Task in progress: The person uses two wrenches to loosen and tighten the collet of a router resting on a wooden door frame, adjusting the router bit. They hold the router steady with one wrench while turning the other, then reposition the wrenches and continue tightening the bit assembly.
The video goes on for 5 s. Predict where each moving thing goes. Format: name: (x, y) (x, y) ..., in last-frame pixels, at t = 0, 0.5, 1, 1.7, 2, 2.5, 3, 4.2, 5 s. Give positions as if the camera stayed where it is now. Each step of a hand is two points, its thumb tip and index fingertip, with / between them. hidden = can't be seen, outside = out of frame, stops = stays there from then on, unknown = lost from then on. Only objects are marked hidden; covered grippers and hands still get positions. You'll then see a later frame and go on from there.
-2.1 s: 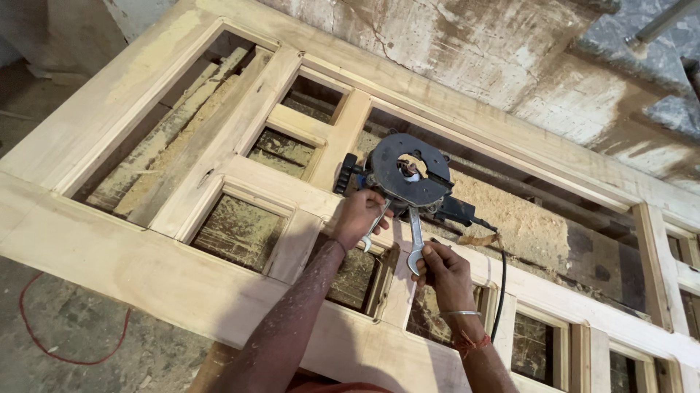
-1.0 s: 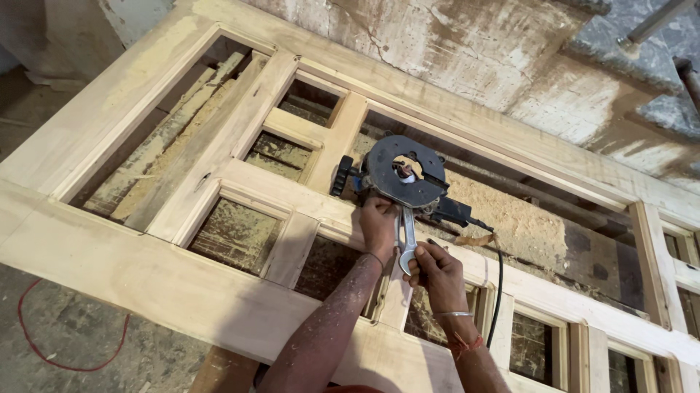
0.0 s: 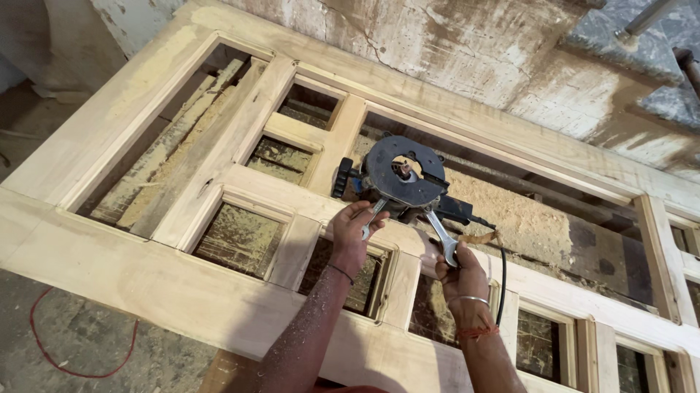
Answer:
large silver open-ended wrench: (436, 225) (420, 263) (410, 285) stops
right hand: (464, 245)/(452, 245) (447, 296)/(438, 293) (429, 320)/(424, 324) (403, 171)/(413, 157) (403, 174)/(415, 165) (401, 173)/(414, 167) (401, 172)/(411, 166) (398, 172)/(412, 169) (404, 170)/(402, 166)

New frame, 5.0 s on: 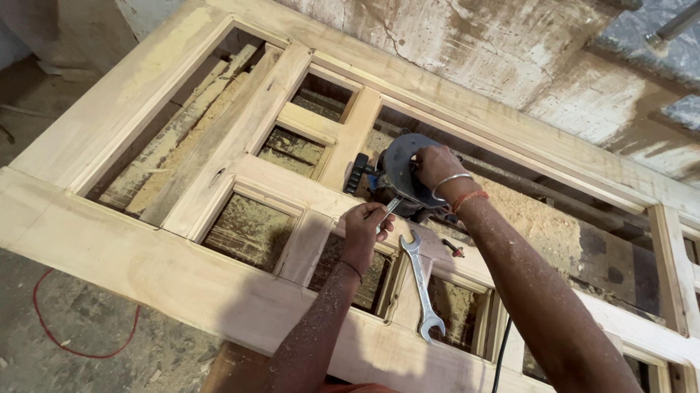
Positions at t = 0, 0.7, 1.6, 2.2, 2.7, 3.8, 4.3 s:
right hand: (418, 168)/(416, 163) (413, 168)/(420, 164) (413, 168)/(417, 163) (416, 170)/(411, 164) (413, 172)/(417, 165) (426, 162)/(427, 150) (415, 310)/(426, 307)

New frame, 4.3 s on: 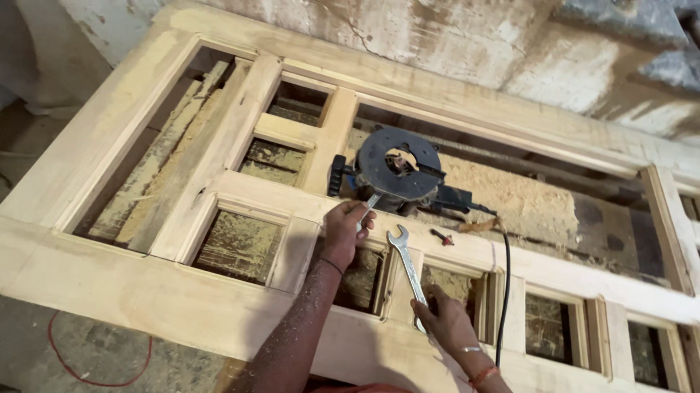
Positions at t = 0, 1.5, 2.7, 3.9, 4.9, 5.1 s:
large silver open-ended wrench: (411, 275) (434, 196) (438, 191) (436, 191) (443, 231) (406, 271)
right hand: (415, 303)/(427, 298) (441, 214)/(446, 226) (452, 208)/(454, 205) (444, 205)/(453, 210) (450, 260)/(449, 265) (402, 289)/(405, 298)

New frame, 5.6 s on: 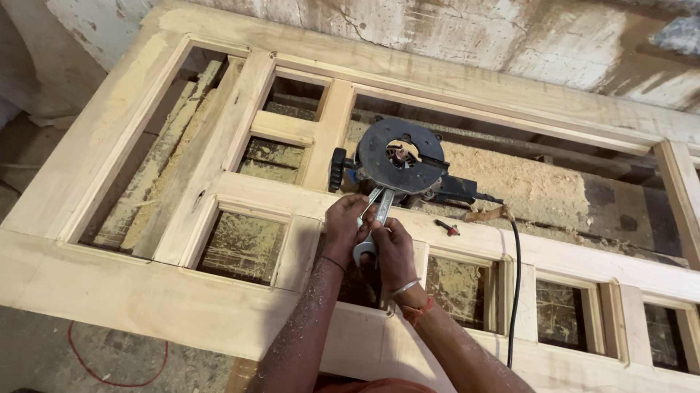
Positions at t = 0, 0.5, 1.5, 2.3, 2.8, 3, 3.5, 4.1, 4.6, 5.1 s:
large silver open-ended wrench: (382, 213) (365, 201) (418, 215) (437, 201) (419, 253) (434, 230) (415, 248) (398, 214) (385, 206) (369, 199)
left hand: (366, 199)/(368, 201) (350, 211)/(362, 193) (370, 201)/(371, 196) (359, 188)/(360, 191) (360, 192)/(360, 196) (363, 194)/(363, 200) (374, 198)/(377, 209) (376, 205)/(392, 215) (383, 245)/(395, 210) (355, 204)/(376, 198)
right hand: (376, 222)/(368, 226) (357, 209)/(349, 209) (424, 220)/(410, 224) (443, 199)/(440, 216) (432, 264)/(421, 273) (446, 245)/(436, 256) (419, 262)/(413, 270) (396, 229)/(389, 233) (383, 216)/(376, 222) (360, 207)/(358, 208)

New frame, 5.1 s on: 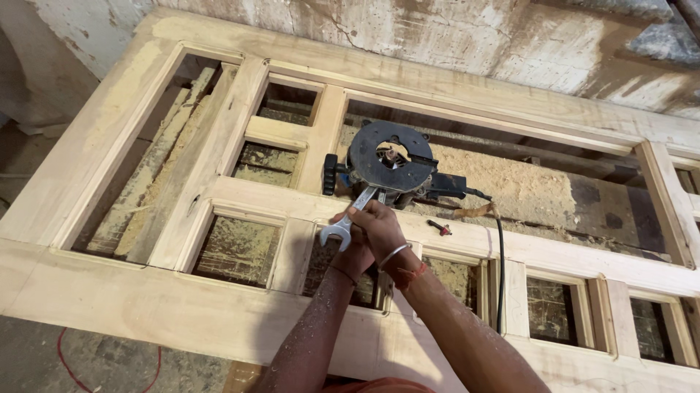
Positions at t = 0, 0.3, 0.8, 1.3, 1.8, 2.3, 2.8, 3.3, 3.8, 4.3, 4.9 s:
large silver open-ended wrench: (362, 202) (360, 201) (376, 209) (403, 216) (406, 225) (443, 216) (446, 179) (442, 175) (435, 177) stops
left hand: (348, 207)/(369, 201) (355, 208)/(373, 201) (366, 201)/(373, 209) (361, 199)/(362, 202) stops
right hand: (354, 210)/(351, 211) (352, 208)/(350, 210) (372, 216)/(367, 210) (406, 214)/(397, 223) (411, 226)/(403, 236) (455, 220)/(447, 235) (450, 176)/(459, 195) (443, 173)/(446, 181) (440, 173)/(448, 189) (439, 177)/(441, 186) (438, 178)/(442, 188)

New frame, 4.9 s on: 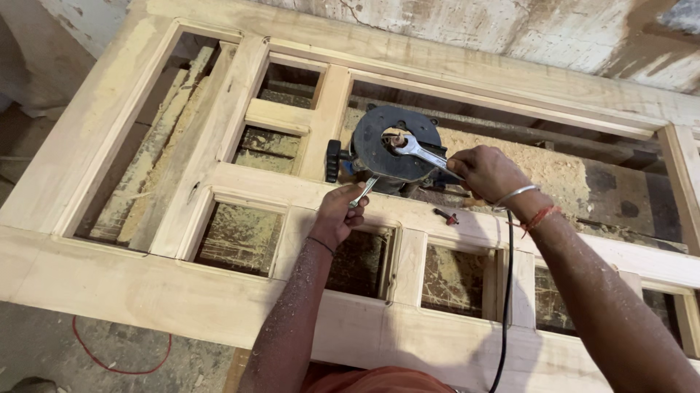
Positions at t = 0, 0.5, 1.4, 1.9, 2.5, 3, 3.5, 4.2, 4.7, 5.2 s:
large silver open-ended wrench: (443, 165) (441, 166) (439, 169) (434, 177) (437, 175) (431, 177) (432, 179) (443, 183) (436, 178) (436, 180)
right hand: (447, 163)/(450, 173) (447, 164)/(458, 185) (443, 167)/(449, 178) (435, 186)/(437, 196) (439, 183)/(437, 189) (435, 184)/(436, 198) (432, 184)/(433, 198) (449, 190)/(445, 200) (438, 185)/(437, 194) (437, 187)/(435, 195)

